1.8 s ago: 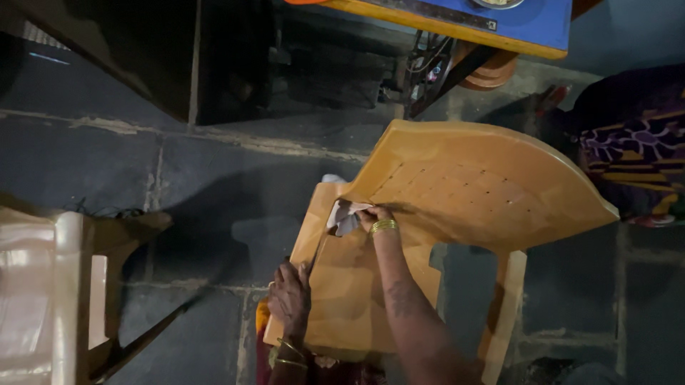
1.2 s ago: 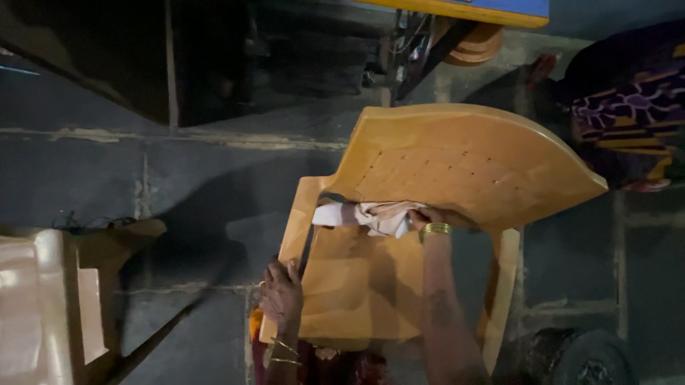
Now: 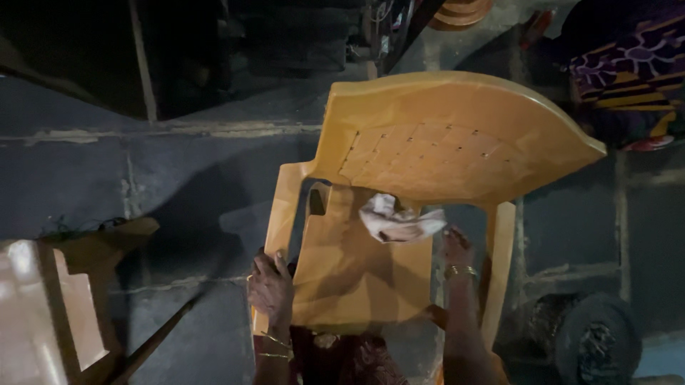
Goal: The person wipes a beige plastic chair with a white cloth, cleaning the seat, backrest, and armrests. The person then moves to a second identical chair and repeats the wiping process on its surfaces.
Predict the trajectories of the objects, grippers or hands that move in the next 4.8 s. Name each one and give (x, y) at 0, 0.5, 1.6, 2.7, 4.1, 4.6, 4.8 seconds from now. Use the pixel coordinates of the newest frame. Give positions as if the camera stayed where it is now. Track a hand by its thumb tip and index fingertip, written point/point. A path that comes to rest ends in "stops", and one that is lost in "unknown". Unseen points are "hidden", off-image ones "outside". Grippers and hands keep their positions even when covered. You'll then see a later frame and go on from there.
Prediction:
white cloth: (398, 221) (383, 209) (367, 195) (347, 217) (344, 253) (312, 264) (325, 270)
left hand: (278, 254)/(262, 252) (278, 248)/(261, 247) (262, 237)/(246, 237) (279, 224)/(262, 222) (288, 214)/(265, 206) stops
right hand: (466, 222)/(469, 231) (373, 206)/(420, 200) (361, 205)/(354, 181) (339, 218)/(343, 196) (349, 254)/(348, 237) (316, 265)/(309, 249) (333, 271)/(322, 263)

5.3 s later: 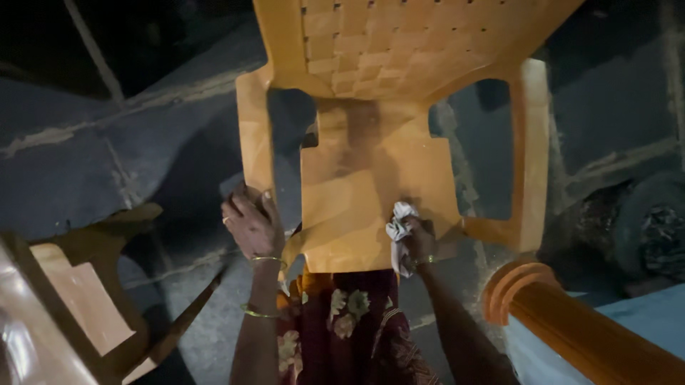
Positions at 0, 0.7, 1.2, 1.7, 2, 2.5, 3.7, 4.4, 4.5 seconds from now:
white cloth: (401, 233) (419, 245) (471, 232) (464, 249) (462, 251) (459, 215) (471, 151) (467, 185) (470, 194)
left hand: (265, 192)/(241, 186) (239, 223)/(212, 215) (244, 203)/(221, 200) (252, 215)/(226, 201) (260, 239)/(234, 214) (251, 245)/(229, 221) stops
right hand: (408, 236)/(406, 221) (429, 253)/(429, 236) (474, 232)/(504, 209) (457, 250)/(501, 231) (454, 247)/(497, 233) (451, 216)/(491, 196) (478, 131)/(496, 115) (466, 186)/(498, 160) (467, 194)/(499, 168)

